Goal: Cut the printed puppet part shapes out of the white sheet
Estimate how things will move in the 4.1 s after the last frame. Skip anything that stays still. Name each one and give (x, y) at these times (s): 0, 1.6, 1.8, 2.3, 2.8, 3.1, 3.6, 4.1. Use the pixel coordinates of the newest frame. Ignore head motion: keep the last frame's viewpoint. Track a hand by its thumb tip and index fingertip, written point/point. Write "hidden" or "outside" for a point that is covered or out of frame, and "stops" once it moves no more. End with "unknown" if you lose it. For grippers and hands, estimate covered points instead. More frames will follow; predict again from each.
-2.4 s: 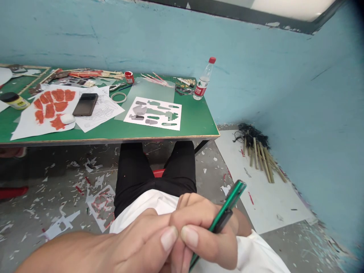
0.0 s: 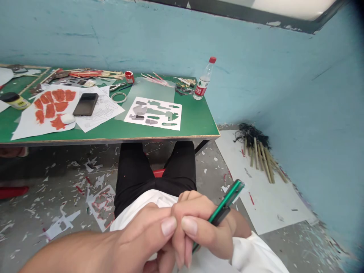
green craft knife: (220, 214) (209, 215) (209, 215) (209, 223) (209, 230) (203, 244) (201, 244) (198, 238)
left hand: (177, 216)/(177, 266) (177, 223)/(179, 245) (174, 221)/(176, 243) (160, 198)/(158, 233) (175, 196)/(171, 221) (159, 179)/(156, 213) (156, 199)/(165, 195) (152, 203)/(166, 191)
right hand: (182, 227)/(191, 262) (176, 221)/(171, 251) (176, 221)/(176, 248) unknown

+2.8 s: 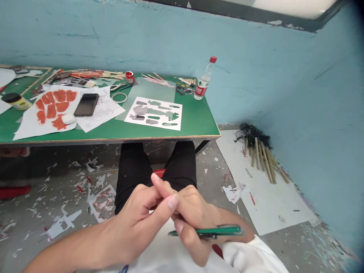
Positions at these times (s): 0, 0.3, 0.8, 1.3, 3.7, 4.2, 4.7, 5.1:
green craft knife: (208, 231) (203, 245) (201, 245) (198, 238) hidden hidden hidden (188, 93)
translucent plastic sheet: (148, 97) (148, 97) (148, 97) (148, 97) (151, 74) (127, 46) (90, 3) (121, 111)
left hand: (174, 197)/(171, 222) (159, 179)/(155, 213) (156, 199)/(165, 196) (152, 203)/(166, 191) (148, 61)/(148, 66) unknown
right hand: (175, 225)/(158, 175) (171, 226)/(159, 173) (175, 216)/(171, 168) (173, 211)/(164, 167) unknown

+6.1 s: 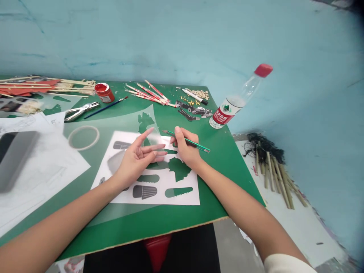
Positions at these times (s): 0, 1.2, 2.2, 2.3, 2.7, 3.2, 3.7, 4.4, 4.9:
green craft knife: (188, 142) (188, 146) (178, 165) (178, 165) (176, 166) (175, 168) (174, 170) stops
translucent plastic sheet: (97, 167) (108, 170) stops
left hand: (161, 150)/(151, 130) (161, 138)/(159, 136) (158, 141)/(157, 137) (158, 142)/(157, 137) (160, 141)/(157, 139) stops
right hand: (176, 126)/(173, 143) (174, 133)/(178, 150) (165, 150)/(170, 164) (165, 150)/(171, 164) (163, 150)/(169, 164) (163, 150)/(168, 164) (162, 152)/(167, 166) stops

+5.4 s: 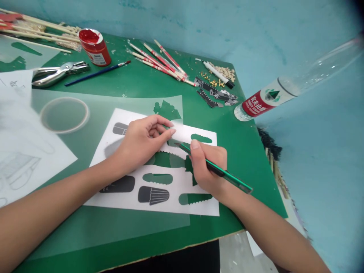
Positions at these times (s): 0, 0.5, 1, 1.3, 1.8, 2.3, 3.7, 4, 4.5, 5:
green craft knife: (213, 167) (223, 161) (214, 163) (239, 155) (207, 175) (198, 174) (200, 174) (198, 174) (191, 171) (193, 169)
left hand: (176, 132)/(172, 129) (178, 129)/(172, 129) (177, 129)/(172, 129) (183, 143)/(176, 127) (183, 151)/(178, 120) (181, 150)/(179, 118) (182, 150)/(180, 118) (182, 150)/(181, 118) (179, 152)/(182, 120) (176, 129)/(174, 127)
right hand: (193, 141)/(197, 166) (203, 139)/(204, 165) (197, 142)/(195, 157) (216, 129)/(208, 145) (185, 158)/(183, 158) (176, 158)/(184, 162) (181, 153)/(185, 161) (179, 152)/(183, 160) (177, 150)/(182, 160) (175, 151)/(181, 159)

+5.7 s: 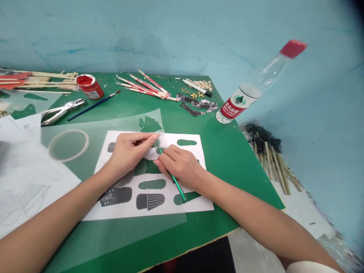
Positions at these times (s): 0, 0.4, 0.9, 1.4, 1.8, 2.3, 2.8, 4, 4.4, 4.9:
left hand: (161, 137)/(159, 140) (161, 137)/(160, 140) (161, 137)/(158, 143) (159, 137)/(157, 145) (159, 136)/(157, 144) (158, 135)/(155, 144) (158, 135)/(154, 145) (158, 135)/(153, 146) (159, 134)/(151, 145) (159, 134)/(153, 144)

